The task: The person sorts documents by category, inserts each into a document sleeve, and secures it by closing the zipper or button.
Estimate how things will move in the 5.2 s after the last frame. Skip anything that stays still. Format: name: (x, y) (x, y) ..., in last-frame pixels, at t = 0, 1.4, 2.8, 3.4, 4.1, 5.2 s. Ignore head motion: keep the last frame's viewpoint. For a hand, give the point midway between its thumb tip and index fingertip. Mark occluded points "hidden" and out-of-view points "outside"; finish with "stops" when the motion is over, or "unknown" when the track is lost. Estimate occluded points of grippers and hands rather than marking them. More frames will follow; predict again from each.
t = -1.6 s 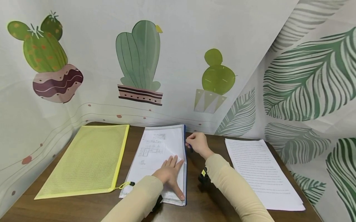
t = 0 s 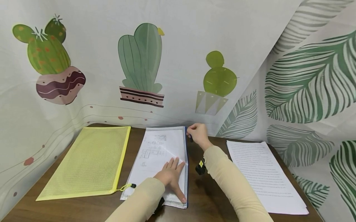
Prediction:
right hand: (188, 131) (194, 137) (197, 145) (203, 150) (215, 154) (243, 162)

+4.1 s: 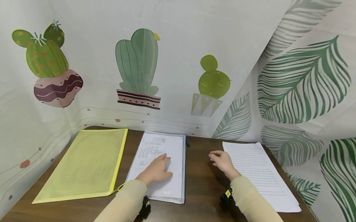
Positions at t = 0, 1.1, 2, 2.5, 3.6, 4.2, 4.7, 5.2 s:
stack of printed white papers: (258, 173) (258, 173) (258, 173) (258, 173) (254, 175) (254, 175) (252, 173) (249, 172)
left hand: (171, 166) (143, 159) (124, 161) (121, 167) (119, 166) (117, 166) (115, 167) (114, 165)
right hand: (211, 154) (237, 162) (260, 167) (267, 173) (272, 181) (282, 181) (277, 178) (275, 178)

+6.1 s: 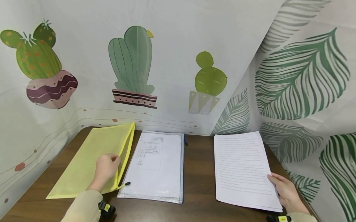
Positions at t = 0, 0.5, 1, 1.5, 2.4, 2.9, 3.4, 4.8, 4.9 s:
yellow mesh zipper sleeve: (97, 160) (107, 159) (111, 160) (116, 161) (123, 162) (124, 162) (126, 162) (133, 162) (134, 162)
stack of printed white papers: (244, 168) (243, 168) (239, 167) (238, 167) (232, 166) (231, 166) (228, 166) (218, 167) (217, 167)
left hand: (119, 160) (126, 158) (131, 160) (136, 161) (143, 163) (143, 163) (146, 162) (154, 164) (154, 164)
right hand: (270, 175) (269, 175) (265, 174) (263, 174) (257, 174) (256, 174) (253, 173) (244, 171) (243, 171)

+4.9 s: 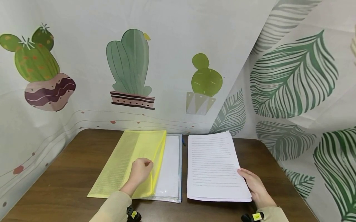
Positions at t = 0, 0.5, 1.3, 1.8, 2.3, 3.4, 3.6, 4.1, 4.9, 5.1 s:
yellow mesh zipper sleeve: (132, 163) (136, 163) (138, 164) stops
stack of printed white papers: (215, 166) (212, 166) (208, 166) (205, 166) (201, 165) (195, 163) (195, 162) (194, 162) (191, 165) (191, 165)
left hand: (153, 164) (157, 164) (160, 165) (163, 165) (164, 166) (166, 167) (166, 168) (166, 170) (166, 170) (167, 174)
right hand: (240, 169) (237, 169) (232, 167) (229, 167) (225, 166) (218, 163) (217, 162) (216, 161) (212, 167) (211, 171)

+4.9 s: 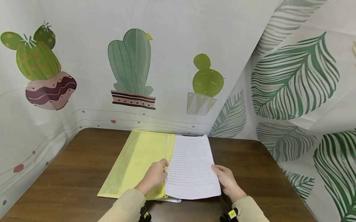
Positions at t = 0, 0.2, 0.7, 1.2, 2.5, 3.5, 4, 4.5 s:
stack of printed white papers: (191, 165) (192, 165) (193, 162) (192, 161) (191, 162) (188, 165) (187, 161) (185, 161)
left hand: (167, 170) (167, 174) (167, 187) (168, 188) (173, 181) (166, 172) stops
right hand: (212, 167) (212, 172) (214, 176) (214, 175) (212, 177) (211, 167) (209, 165) (206, 164)

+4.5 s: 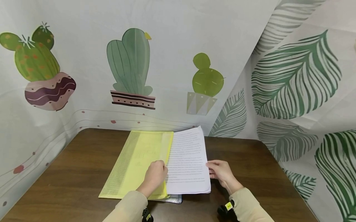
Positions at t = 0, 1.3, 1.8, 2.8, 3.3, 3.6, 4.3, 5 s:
yellow mesh zipper sleeve: (141, 163) (144, 163) (144, 163) (147, 163) stops
left hand: (164, 171) (166, 171) (166, 170) (169, 169) (170, 169) stops
right hand: (207, 164) (200, 165) (197, 165) (193, 164) (191, 163) (190, 162) stops

